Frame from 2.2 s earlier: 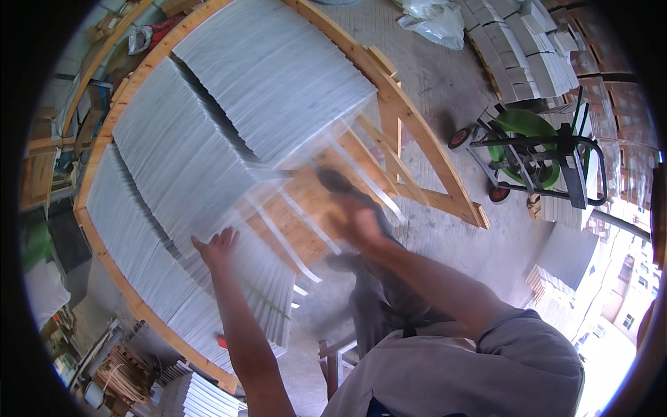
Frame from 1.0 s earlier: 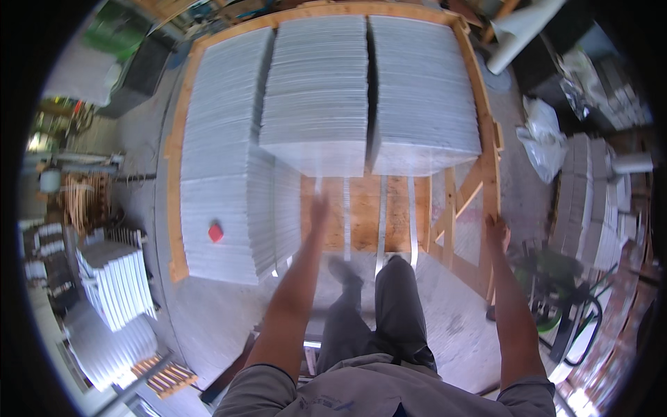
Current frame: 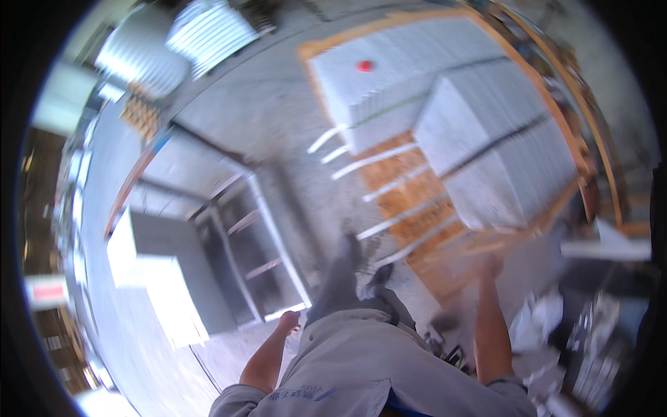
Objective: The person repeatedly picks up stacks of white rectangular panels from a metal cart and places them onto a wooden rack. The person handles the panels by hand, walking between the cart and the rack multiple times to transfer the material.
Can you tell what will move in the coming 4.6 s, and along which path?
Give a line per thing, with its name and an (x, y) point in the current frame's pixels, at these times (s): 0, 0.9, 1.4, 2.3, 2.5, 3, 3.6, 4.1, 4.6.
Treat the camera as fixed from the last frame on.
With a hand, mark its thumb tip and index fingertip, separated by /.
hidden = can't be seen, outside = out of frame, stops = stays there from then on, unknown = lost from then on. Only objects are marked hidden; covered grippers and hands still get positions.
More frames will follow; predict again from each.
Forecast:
left hand: (299, 312)/(299, 316) (274, 360)/(281, 363) (275, 388)/(280, 386) (267, 410)/(272, 408) (247, 404)/(252, 402) (223, 389)/(228, 388) (162, 342)/(167, 341) (127, 294)/(133, 293) (122, 276)/(126, 276)
right hand: (487, 254)/(490, 258) (423, 322)/(423, 322) (341, 307)/(342, 311) (276, 342)/(284, 340) (275, 347)/(283, 347) (232, 327)/(238, 328) (157, 284)/(164, 283) (143, 249)/(151, 243) (141, 248)/(150, 244)

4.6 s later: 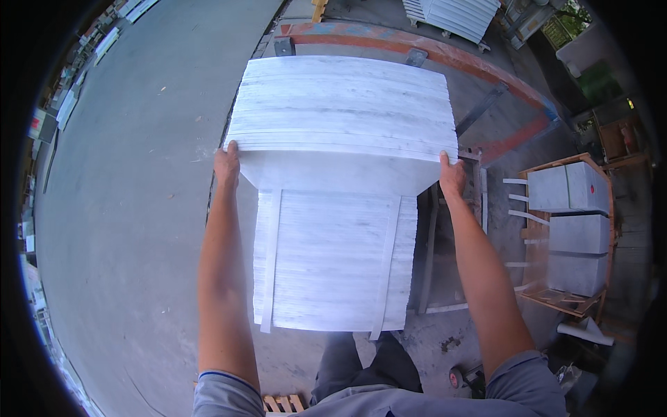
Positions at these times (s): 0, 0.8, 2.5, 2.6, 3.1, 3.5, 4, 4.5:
small stack of white marble panels: (339, 171) (339, 175) (369, 327) (370, 334) (399, 370) (448, 375) (479, 356) (512, 321)
left hand: (233, 141)/(232, 147) (228, 158)/(231, 167) (269, 332)/(277, 330) (274, 340)/(282, 339) (342, 361)/(344, 360) (433, 368)/(433, 367) (474, 336)/(470, 337) (508, 314)/(501, 313)
right hand: (443, 153)/(458, 163) (446, 167)/(454, 178) (437, 341)/(436, 334) (441, 350)/(439, 344) (449, 401)/(447, 396) (473, 404)/(473, 403) (507, 381)/(506, 379) (543, 334)/(540, 333)

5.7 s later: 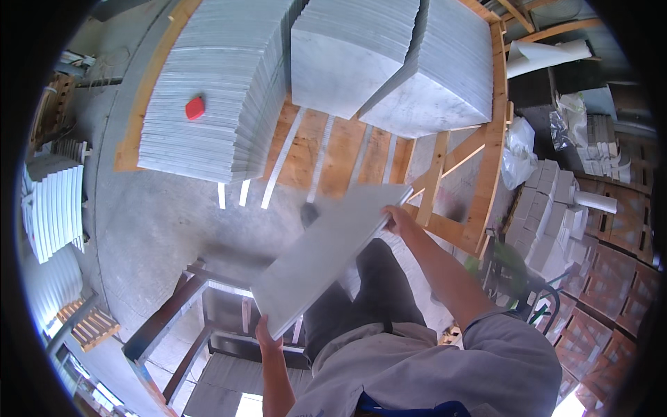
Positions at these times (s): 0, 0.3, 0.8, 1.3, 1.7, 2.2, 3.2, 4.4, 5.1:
small stack of white marble panels: (325, 253) (312, 233) (321, 215) (366, 189) (395, 188) (404, 180) (404, 172) (417, 147) (441, 102)
left hand: (263, 317)/(270, 308) (256, 292)/(254, 284) (275, 268)/(278, 265) (339, 234)/(339, 233) (342, 204)/(351, 210) (345, 202)/(351, 205) (350, 176)/(348, 183) (368, 129)/(368, 139) (363, 136)/(370, 145)
right hand: (382, 210)/(381, 206) (364, 192)/(363, 191) (352, 188)/(352, 191) (387, 201)/(383, 202) (431, 182)/(423, 185) (456, 182)/(442, 185) (452, 182)/(447, 183) (462, 163)/(455, 161) (479, 117)/(469, 119)

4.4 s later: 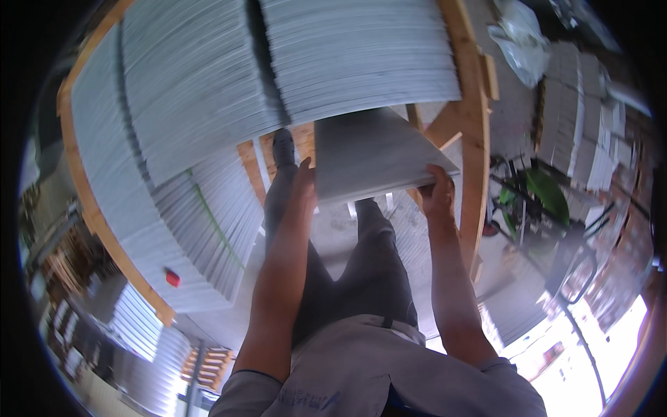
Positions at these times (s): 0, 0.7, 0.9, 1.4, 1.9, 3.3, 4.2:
small stack of white marble panels: (375, 158) (364, 114) (368, 122) stops
left hand: (313, 159)/(322, 161) (309, 181)/(322, 183) (318, 175)/(327, 174) (324, 131)/(311, 124) (328, 146)/(316, 141) (377, 132)/(377, 117) (378, 100)/(389, 109)
right hand: (435, 171)/(427, 164) (436, 104)/(426, 99) (431, 121)/(425, 117) (481, 73)/(496, 56) (457, 91)/(472, 53) (476, 80)/(489, 53) (474, 80)/(487, 53)

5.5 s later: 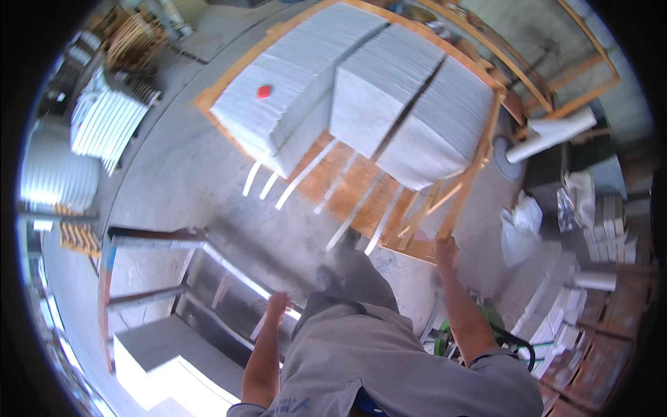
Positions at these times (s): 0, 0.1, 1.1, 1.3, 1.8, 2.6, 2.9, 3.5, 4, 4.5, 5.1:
left hand: (285, 293)/(289, 294) (283, 318)/(286, 321) (340, 375)/(343, 373) (340, 388)/(342, 384) (365, 412)/(369, 409) outside outside outside outside outside (158, 409)/(162, 405)
right hand: (442, 239)/(446, 241) (443, 237)/(447, 239) (438, 211)/(445, 211) (437, 206)/(442, 207) (379, 329)/(385, 325) (290, 375)/(295, 370) (255, 389)/(259, 385) (304, 402)/(308, 398) (273, 399)/(278, 396) (209, 403)/(214, 399) (147, 363)/(153, 355)

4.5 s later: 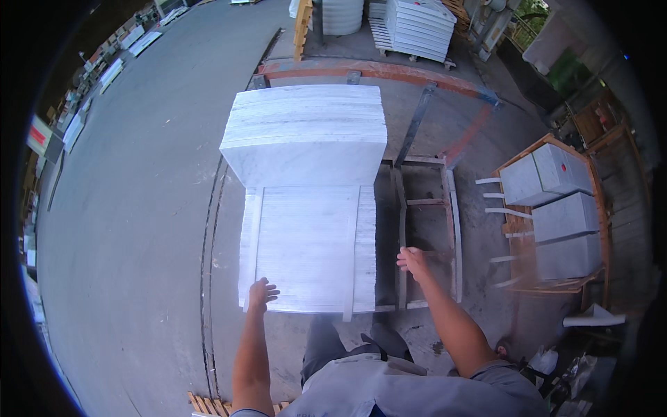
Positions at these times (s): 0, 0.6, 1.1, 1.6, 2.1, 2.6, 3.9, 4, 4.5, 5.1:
white marble panel: (304, 164) (304, 164) (304, 164) (304, 165) (305, 164) (302, 167) (371, 316) (391, 334) (471, 355) (517, 331)
left hand: (265, 279)/(268, 282) (229, 173)/(231, 180) (227, 143)/(228, 152) (226, 145)/(225, 153) (225, 146)/(225, 155) (224, 150)/(226, 158) (276, 299)/(284, 299) (303, 310)/(310, 310) (422, 343)/(424, 338) (502, 297)/(497, 297)
right hand: (403, 248)/(400, 251) (389, 142)/(399, 150) (381, 137)/(398, 145) (381, 137)/(399, 145) (380, 135)/(397, 146) (381, 141)/(400, 150) (410, 338)/(409, 335) (426, 363)/(427, 359) (479, 391)/(486, 388) (525, 367)/(533, 362)

